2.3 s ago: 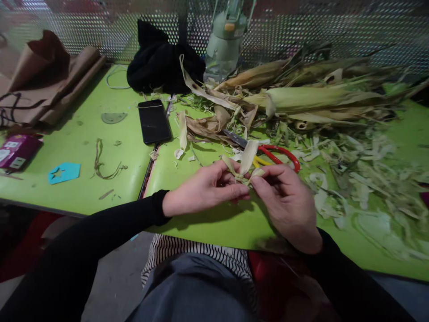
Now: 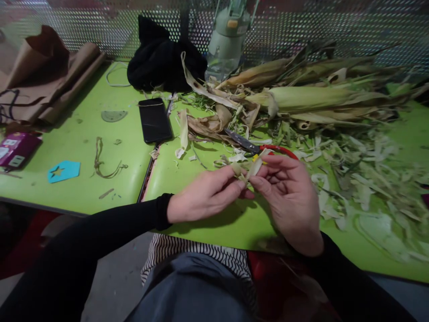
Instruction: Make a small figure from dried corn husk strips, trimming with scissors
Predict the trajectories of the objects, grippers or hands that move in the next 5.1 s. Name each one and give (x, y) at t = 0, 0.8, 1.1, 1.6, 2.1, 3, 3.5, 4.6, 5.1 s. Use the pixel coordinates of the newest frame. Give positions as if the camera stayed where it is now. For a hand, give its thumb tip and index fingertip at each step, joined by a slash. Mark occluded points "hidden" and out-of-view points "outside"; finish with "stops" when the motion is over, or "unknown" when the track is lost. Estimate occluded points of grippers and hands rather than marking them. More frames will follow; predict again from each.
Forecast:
small knotted corn husk figure: (245, 176) (247, 182) (246, 181) (243, 178) (239, 182) (237, 184) (240, 189) stops
left hand: (246, 183)/(249, 186) (264, 187)/(256, 206) (259, 185)/(241, 198) (248, 177)/(243, 183) (241, 189)/(237, 193) (241, 182)/(241, 197) (242, 191)/(238, 203) (245, 197)/(240, 205) (240, 204)/(239, 202)
right hand: (248, 175)/(259, 158) (244, 186)/(249, 182) (244, 185)/(248, 185) (248, 184)/(242, 183) (242, 184)/(241, 184) (246, 187)/(239, 188) (240, 193)/(238, 193) (247, 192)/(237, 195) (248, 195)/(234, 196)

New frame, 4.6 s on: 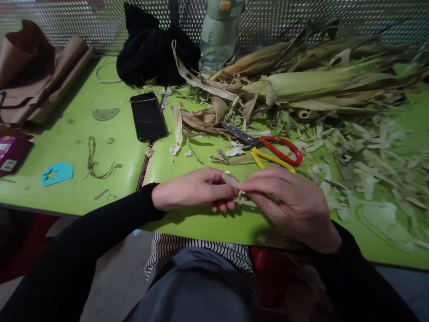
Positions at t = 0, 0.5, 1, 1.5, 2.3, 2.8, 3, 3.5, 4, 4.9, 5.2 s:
small knotted corn husk figure: (236, 186) (238, 184) (242, 189) (244, 190) (245, 186) (245, 185) (244, 184) (246, 185) (244, 182) (249, 173) (244, 179)
left hand: (242, 192)/(238, 201) (237, 199)/(236, 197) (240, 195)/(242, 194) (245, 193)/(244, 189) (253, 181)/(242, 182) (251, 185)/(241, 182) (246, 186)/(240, 182) (256, 190)/(242, 185) (254, 189)/(240, 181) (249, 174)/(233, 175) (241, 183)/(231, 180)
right hand: (244, 187)/(233, 190) (245, 190)/(231, 191) (249, 191)/(240, 192) (252, 185)/(244, 188) (252, 180)/(244, 181) (253, 180)/(247, 182) (250, 182)/(246, 185) (251, 180)/(248, 185) (253, 182)/(245, 182) (259, 171)/(260, 172) (247, 178)/(236, 169)

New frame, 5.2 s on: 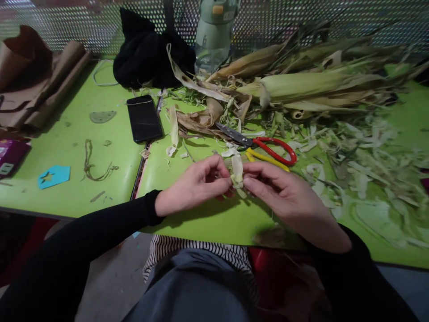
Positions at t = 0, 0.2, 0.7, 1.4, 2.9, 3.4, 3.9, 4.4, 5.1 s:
small knotted corn husk figure: (237, 179) (238, 191) (240, 191) (229, 175) (246, 180) (244, 190) (236, 183) (244, 235) (243, 194)
left hand: (235, 183)/(224, 181) (234, 190)/(225, 186) (245, 200)/(242, 185) (247, 178)/(231, 172) (249, 192)/(232, 197) (244, 197)/(229, 203) (248, 195)/(240, 175) (255, 232)/(254, 228) (250, 199)/(235, 211)
right hand: (241, 179)/(230, 169) (240, 185)/(238, 182) (237, 187)/(239, 186) (241, 180)/(249, 200) (233, 194)/(237, 179) (236, 193)/(246, 186) (244, 172)/(243, 175) unknown

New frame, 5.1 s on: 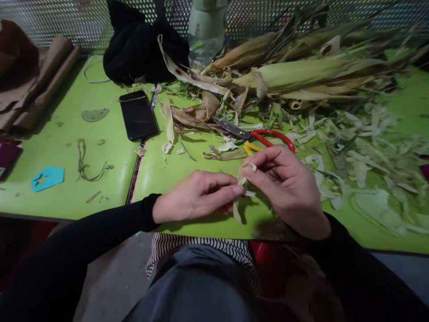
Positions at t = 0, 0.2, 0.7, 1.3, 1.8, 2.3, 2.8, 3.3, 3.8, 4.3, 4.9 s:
small knotted corn husk figure: (242, 188) (247, 199) (235, 179) (236, 175) (235, 171) (240, 173) (241, 178) (249, 195) (247, 162) (237, 169) (238, 176)
left hand: (249, 192)/(235, 206) (250, 204)/(237, 219) (245, 187)/(236, 188) (235, 173)/(237, 181) (234, 174)/(236, 175) (235, 177)/(238, 178) (245, 177)/(244, 185) (253, 201)/(242, 212) (229, 152)/(230, 163) (237, 173)/(230, 184) (244, 183)/(236, 192)
right hand: (240, 166)/(250, 167) (240, 167)/(250, 169) (235, 175)/(252, 192) (251, 161)/(257, 184) (234, 175)/(244, 192) (234, 190)/(248, 212) (253, 164)/(253, 178) (251, 160)/(268, 190) (257, 158)/(254, 176) (238, 168)/(244, 187) (236, 166)/(239, 170)

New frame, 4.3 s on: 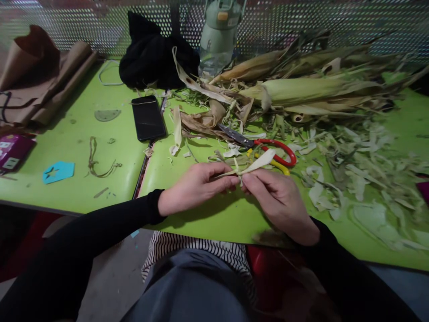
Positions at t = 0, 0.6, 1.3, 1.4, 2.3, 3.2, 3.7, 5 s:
small knotted corn husk figure: (241, 174) (241, 182) (245, 180) (242, 182) (244, 178) (238, 179) (246, 187) (237, 183)
left hand: (241, 179)/(233, 189) (247, 189)/(238, 196) (246, 184)/(237, 191) (248, 190)/(238, 195) (248, 186)/(236, 178) (254, 189)/(236, 194) (258, 196)/(237, 199) (252, 171)/(232, 177)
right hand: (242, 173)/(247, 193) (240, 172)/(243, 176) (245, 171)/(250, 175) (241, 172)/(245, 176) (245, 171)/(247, 174) (243, 183)/(244, 193) (249, 180)/(263, 203) (235, 188)/(246, 206)

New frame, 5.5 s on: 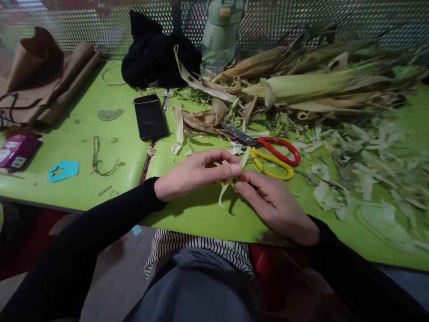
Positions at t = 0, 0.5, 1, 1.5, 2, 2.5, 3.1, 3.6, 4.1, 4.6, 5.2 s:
small knotted corn husk figure: (233, 175) (236, 166) (232, 171) (234, 160) (225, 147) (232, 146) (233, 150) (236, 167) (233, 178) (228, 187) (228, 187)
short pale corn husk strip: (179, 126) (179, 126) (179, 126) (179, 126) (179, 126) (179, 126) (179, 126) (179, 126) (179, 126) (179, 126) (184, 107)
left hand: (246, 167)/(239, 168) (243, 174)/(236, 165) (243, 182)/(229, 169) (236, 167)/(229, 156) (229, 156)/(217, 147) (230, 147)/(224, 132) (231, 157)/(231, 142) (237, 176)/(234, 159) (226, 187)/(230, 180) (194, 138)/(193, 141) (192, 104)/(182, 107)
right hand: (234, 181)/(239, 195) (239, 171)/(243, 188) (241, 173)/(240, 170) (255, 164)/(255, 158) (262, 164)/(257, 158) unknown

